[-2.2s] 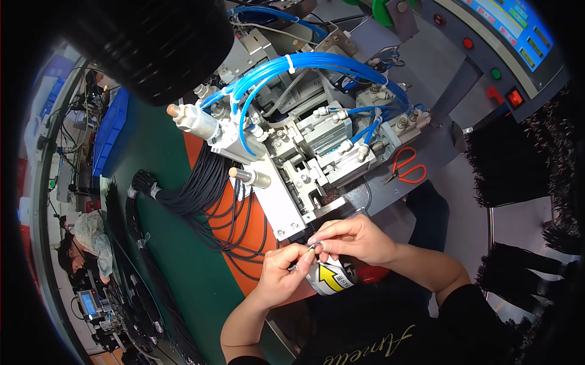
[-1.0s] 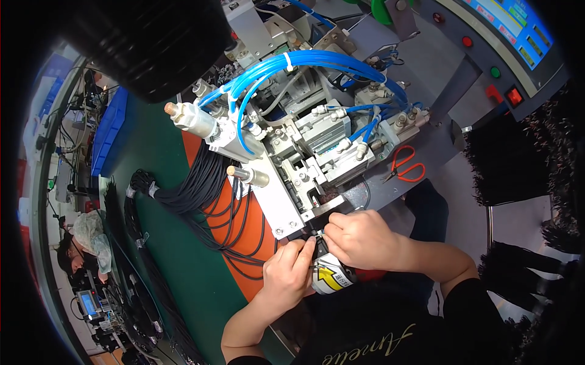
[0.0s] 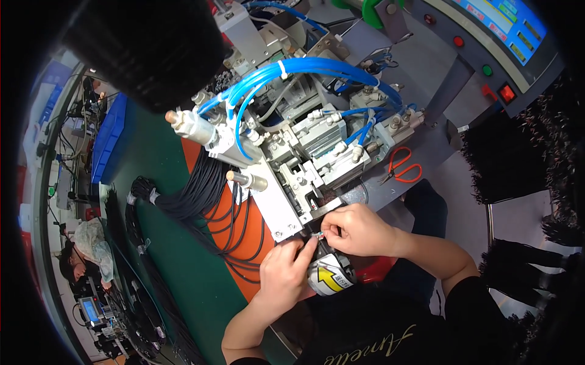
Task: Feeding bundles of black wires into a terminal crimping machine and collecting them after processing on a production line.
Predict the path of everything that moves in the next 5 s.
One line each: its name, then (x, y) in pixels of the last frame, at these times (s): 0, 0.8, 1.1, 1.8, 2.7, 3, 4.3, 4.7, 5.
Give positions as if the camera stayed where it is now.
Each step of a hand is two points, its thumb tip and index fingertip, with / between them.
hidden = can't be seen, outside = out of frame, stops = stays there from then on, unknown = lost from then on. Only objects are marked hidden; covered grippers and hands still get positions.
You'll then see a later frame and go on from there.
single black cable: hidden (306, 258) (313, 252) (313, 249) (312, 247) (311, 250) (314, 238) (312, 238) hidden
left hand: (304, 263)/(313, 240) (305, 268)/(305, 261) (313, 257)/(311, 250) (315, 255)/(311, 256) (313, 255)/(313, 258) (312, 255)/(314, 265) (313, 267)/(319, 238) (307, 263)/(313, 238) (287, 267)/(289, 250)
right hand: (326, 232)/(329, 229) (317, 255)/(312, 249) (321, 247)/(314, 243) (323, 247)/(309, 237) (324, 244)/(313, 242) (324, 247)/(314, 244) (330, 238)/(331, 231) (325, 234)/(326, 231) (322, 233)/(326, 228)

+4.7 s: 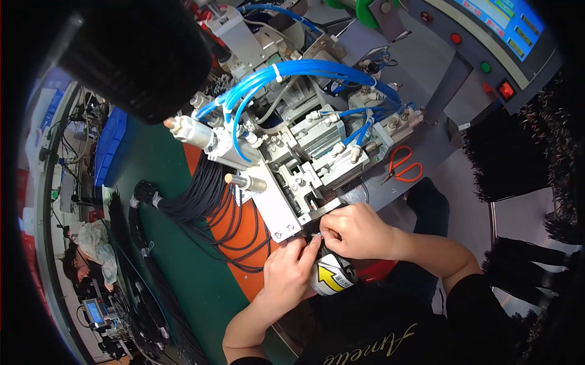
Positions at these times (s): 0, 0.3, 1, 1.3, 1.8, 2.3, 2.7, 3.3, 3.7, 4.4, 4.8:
black cable bundle with metal plugs: (166, 207) (166, 207) (175, 204) (171, 205) (140, 209) (139, 211) (142, 211) (182, 200) (174, 197) stops
left hand: (307, 262)/(313, 238) (289, 267)/(290, 250) (249, 92)/(221, 94) (234, 94)/(214, 87) (151, 121)/(149, 108) (149, 125)/(148, 113) (149, 128)/(147, 110) (197, 108)/(193, 111) (143, 279)/(144, 279) (175, 326)/(168, 324) (147, 327)/(143, 330)
right hand: (326, 233)/(327, 230) (322, 232)/(327, 228) (299, 299)/(300, 293) (303, 295)/(302, 290) (315, 296)/(305, 290) (315, 295)/(304, 287) (310, 294)/(304, 288) (310, 278)/(304, 276) (315, 267)/(311, 265) (309, 265)/(304, 263) (307, 266)/(302, 264)

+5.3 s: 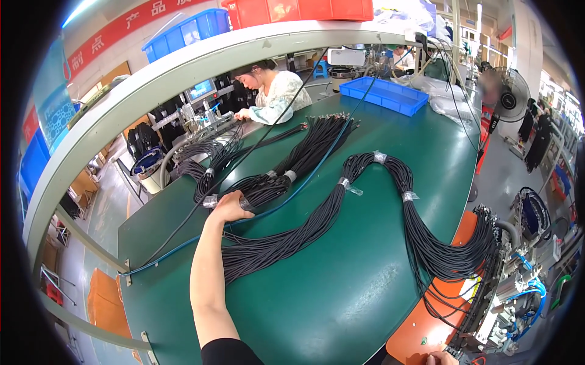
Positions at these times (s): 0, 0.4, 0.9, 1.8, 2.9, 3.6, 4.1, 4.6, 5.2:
black cable bundle with stripped ends: (290, 176) (290, 176) (300, 198) (380, 1) (428, 224) (417, 222) (415, 226) (446, 241) (404, 232)
taped black cable bundle: (265, 179) (267, 180) (259, 166) (286, 162) stops
left hand: (248, 212)/(242, 199) (234, 194)/(238, 193) (225, 172)/(230, 179) unknown
right hand: (430, 356)/(433, 353) (289, 262)/(288, 237) (266, 235)/(266, 222) (310, 252)/(337, 194) (414, 260)/(412, 261) (429, 260)/(428, 260) (422, 359)/(418, 351) (422, 360)/(415, 361) outside

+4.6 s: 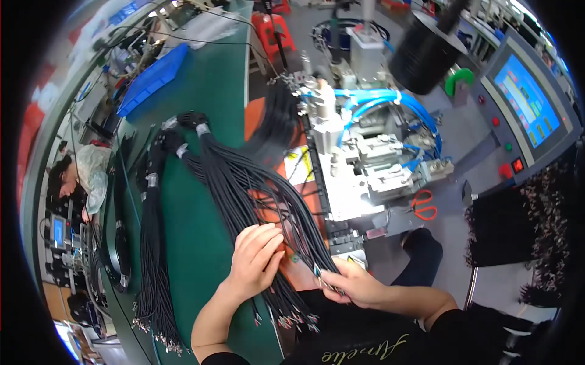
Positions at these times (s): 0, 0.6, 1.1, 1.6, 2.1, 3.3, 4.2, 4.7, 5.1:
black cable bundle with stripped ends: (224, 164) (226, 173) (232, 167) (234, 180) (240, 180) stops
left hand: (278, 252)/(282, 240) (207, 137)/(195, 136) (296, 251)/(308, 221) (322, 255)/(329, 241) (333, 256)/(336, 242) (331, 261)/(339, 248) (337, 261)/(350, 240) stops
right hand: (321, 275)/(316, 279) (314, 289)/(310, 294) (331, 271)/(324, 278) (356, 236)/(346, 235) (352, 243)/(342, 238) (354, 244)/(354, 237) (358, 243)/(361, 238) (358, 244)/(359, 238) (359, 238)/(360, 234)

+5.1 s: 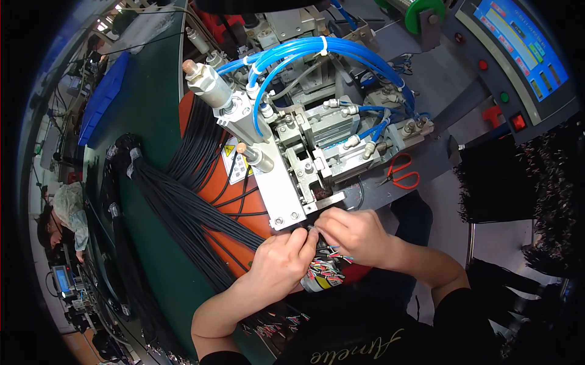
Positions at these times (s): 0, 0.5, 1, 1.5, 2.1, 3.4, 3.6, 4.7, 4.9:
left hand: (303, 257)/(313, 231) (276, 261)/(286, 240) (291, 260)/(291, 245) (307, 261)/(313, 240) (312, 253)/(308, 246) (304, 262)/(313, 232) (304, 258)/(315, 229) stops
right hand: (323, 229)/(325, 224) (320, 229)/(322, 225) (316, 243)/(307, 234) (315, 237)/(305, 228) (323, 238)/(311, 232) (326, 234)/(330, 231) (326, 232)/(332, 231) (325, 224)/(325, 219) (321, 228)/(322, 222)

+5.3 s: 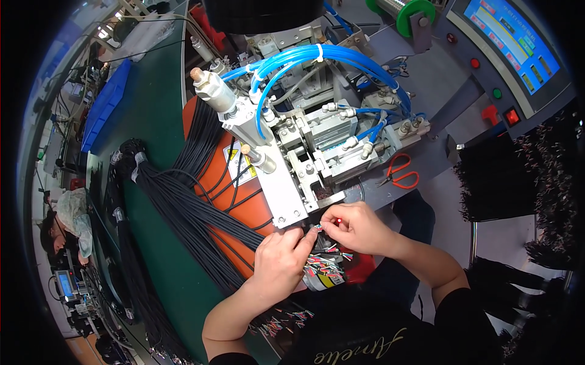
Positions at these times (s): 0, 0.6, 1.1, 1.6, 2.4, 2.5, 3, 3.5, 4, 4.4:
left hand: (303, 253)/(313, 230) (299, 265)/(303, 242) (311, 266)/(316, 242) (318, 258)/(316, 241) (308, 254)/(307, 249) (307, 253)/(308, 250) (308, 261)/(315, 239) (306, 261)/(316, 233) (307, 259)/(315, 232) (307, 255)/(314, 230)
right hand: (325, 228)/(326, 223) (320, 245)/(314, 236) (322, 239)/(315, 237) (324, 239)/(317, 231) (325, 240)/(313, 237) (325, 240)/(312, 238) (327, 234)/(329, 233) stops

